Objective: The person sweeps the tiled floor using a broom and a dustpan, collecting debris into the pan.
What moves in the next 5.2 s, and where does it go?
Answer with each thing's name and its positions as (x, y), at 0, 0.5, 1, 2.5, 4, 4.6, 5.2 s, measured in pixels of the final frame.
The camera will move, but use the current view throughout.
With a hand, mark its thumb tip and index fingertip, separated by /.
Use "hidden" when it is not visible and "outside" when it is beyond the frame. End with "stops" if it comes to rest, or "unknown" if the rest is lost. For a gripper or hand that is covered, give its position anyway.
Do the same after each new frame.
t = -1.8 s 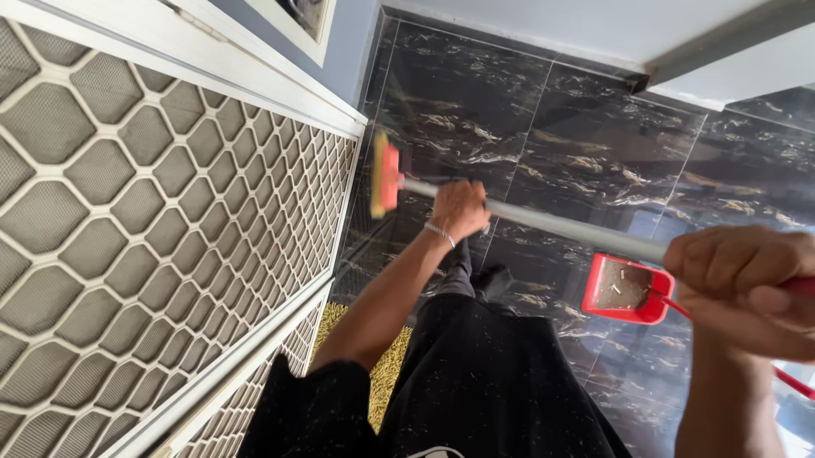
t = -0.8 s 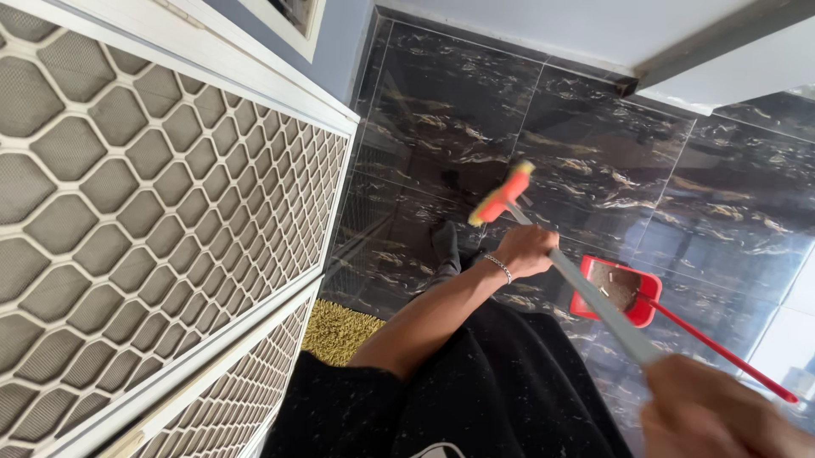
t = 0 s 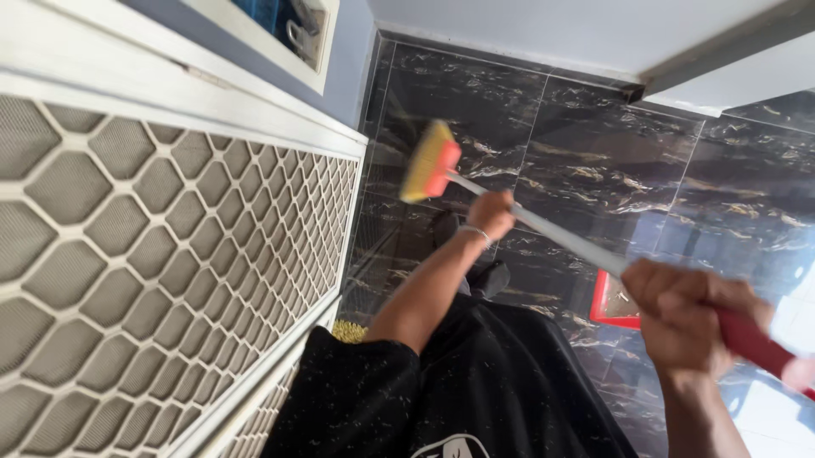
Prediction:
red and yellow broom with silver handle: (530, 219) (595, 264) (476, 198) (544, 242) (425, 207) (479, 195) (416, 264)
left hand: (514, 210)/(508, 209) (578, 252)/(576, 248) (474, 171)/(460, 168) (522, 231)/(514, 223) (422, 219)/(412, 218) (478, 194)/(464, 189) (422, 268)/(410, 261)
right hand: (666, 303)/(664, 314) (681, 374)/(669, 380) (562, 289)/(566, 306) (693, 346)/(687, 361) (481, 147)/(495, 192) (539, 187)/(548, 214) (448, 234)/(467, 251)

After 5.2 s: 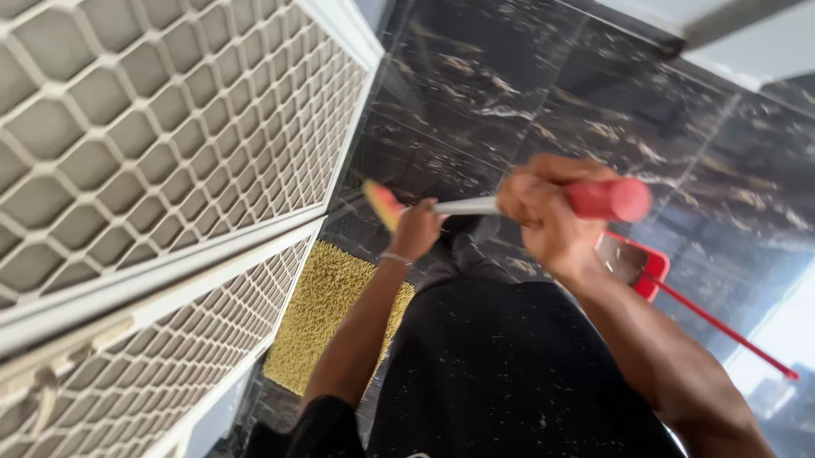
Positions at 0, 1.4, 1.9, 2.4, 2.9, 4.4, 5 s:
red and yellow broom with silver handle: (455, 207) (500, 176) (438, 220) (524, 179) (505, 190) (488, 194) (511, 172)
left hand: (447, 213)/(436, 202) (496, 170)/(483, 167) (437, 218)/(427, 223) (510, 173)/(500, 168) (492, 176)/(487, 169) (487, 202)/(468, 202) (502, 172)/(491, 165)
right hand: (535, 185)/(550, 211) (586, 200)/(606, 225) (573, 171)/(584, 198) (700, 243)/(695, 260) (640, 300)/(619, 300) (678, 138)/(712, 157) (593, 184)/(608, 199)

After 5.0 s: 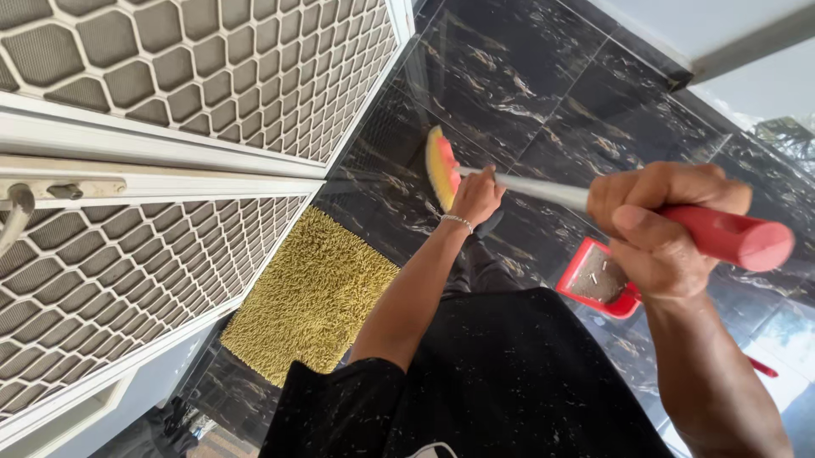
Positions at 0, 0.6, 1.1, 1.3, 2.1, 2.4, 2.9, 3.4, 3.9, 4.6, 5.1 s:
red and yellow broom with silver handle: (521, 186) (461, 224) (530, 205) (527, 199) (546, 226) (525, 191) (569, 223) (521, 211) (531, 188) (536, 173) (603, 236)
left hand: (501, 184)/(492, 175) (448, 225)/(438, 219) (512, 195)/(505, 180) (501, 191)/(495, 180) (517, 219)/(512, 208) (496, 185)/(492, 170) (546, 207)/(549, 202) (492, 217)/(489, 206) (511, 188)/(508, 183) (495, 164)/(501, 159) (561, 217)/(568, 215)
right hand: (630, 213)/(639, 232) (562, 227)/(583, 240) (692, 270)/(684, 291) (730, 296)/(712, 279) (763, 386)/(728, 393) (711, 293)/(723, 292) (684, 288)/(691, 311) (793, 233)/(741, 221) (623, 150)/(622, 203) (685, 236)/(660, 264) (765, 291)/(708, 332)

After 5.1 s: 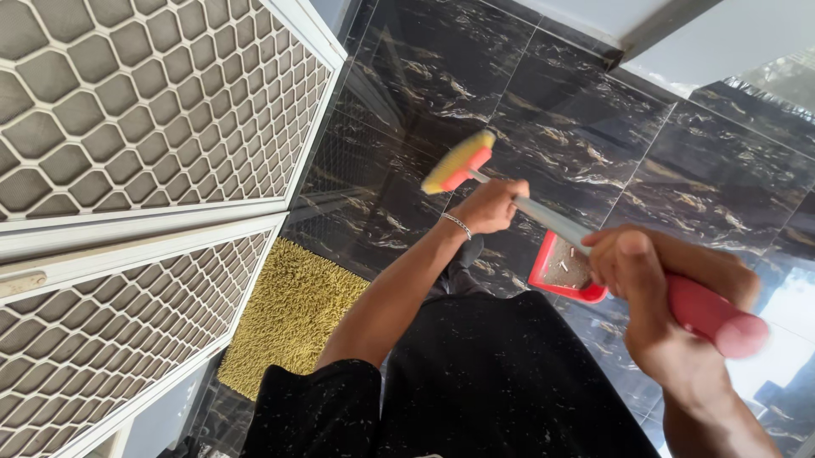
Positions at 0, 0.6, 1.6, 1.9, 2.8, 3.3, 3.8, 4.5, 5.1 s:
red and yellow broom with silver handle: (537, 212) (518, 164) (492, 200) (502, 208) (532, 214) (548, 260) (537, 230) (489, 207) (553, 245)
left hand: (514, 201)/(519, 198) (510, 152)/(511, 143) (488, 206)/(480, 189) (501, 209)/(490, 191) (523, 197)/(530, 194) (533, 244)/(536, 243) (520, 213)/(524, 213) (470, 205)/(473, 200) (536, 230)/(539, 226)
right hand: (642, 234)/(613, 285) (557, 211)/(568, 235) (702, 254)/(677, 285) (646, 228)/(635, 267) (541, 272)/(541, 294) (610, 327)/(598, 346) (592, 281)/(562, 301) (597, 258)/(590, 282) (614, 290)/(605, 317)

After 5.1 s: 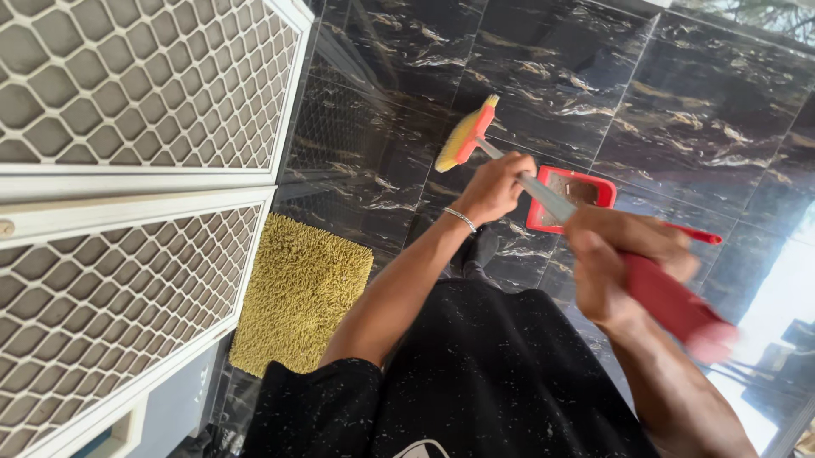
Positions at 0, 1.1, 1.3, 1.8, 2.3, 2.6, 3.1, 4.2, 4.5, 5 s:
red and yellow broom with silver handle: (540, 192) (496, 190) (483, 209) (478, 225) (510, 208) (439, 227) (551, 244) (617, 247) (566, 198) (565, 225)
left hand: (524, 179)/(527, 175) (492, 179)/(479, 169) (478, 203)/(465, 195) (476, 213)/(462, 208) (492, 201)/(488, 191) (414, 214)/(416, 204) (530, 230)/(534, 220) (581, 230)/(585, 223) (533, 180)/(541, 177) (538, 216)/(541, 216)
right hand: (600, 232)/(594, 261) (564, 238)/(583, 245) (588, 213)/(609, 215) (537, 225)/(565, 245) (644, 249)/(658, 247) (504, 252)/(507, 260) (634, 285)/(624, 303) outside/(803, 354) (643, 298)/(649, 294) (671, 241)/(664, 277)

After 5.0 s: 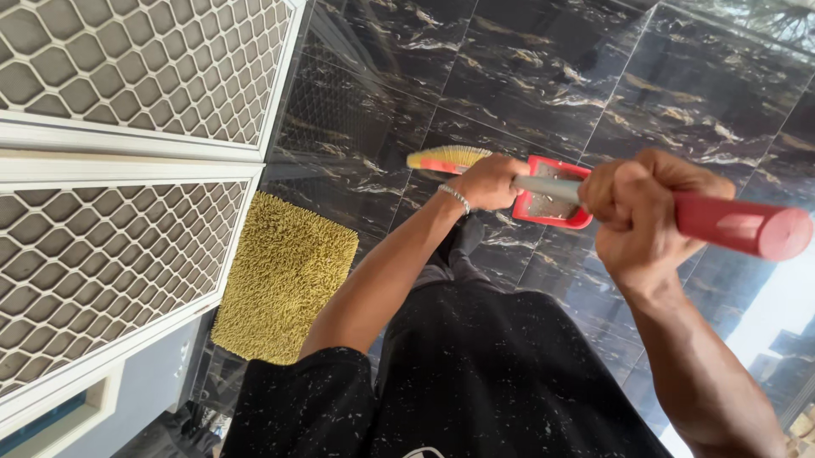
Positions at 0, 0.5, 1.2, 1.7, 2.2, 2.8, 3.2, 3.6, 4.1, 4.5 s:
red and yellow broom with silver handle: (539, 186) (506, 155) (560, 163) (521, 168) (646, 195) (430, 255) (468, 232) (440, 271) (393, 323) (403, 324)
left hand: (517, 185)/(520, 185) (487, 158)/(482, 151) (553, 168)/(549, 159) (500, 173)/(494, 169) (615, 186)/(610, 182) (427, 257)/(419, 257) (469, 225)/(462, 221) (448, 259)/(438, 254) (421, 300)/(410, 294) (429, 291)/(418, 289)
right hand: (637, 180)/(629, 221) (672, 192)/(677, 208) (641, 143)/(641, 204) (679, 160)/(676, 206) outside/(812, 256) (501, 207)/(517, 219) (499, 242)/(504, 254) (486, 299)/(516, 309) (363, 352)/(388, 362) (420, 405)/(443, 402)

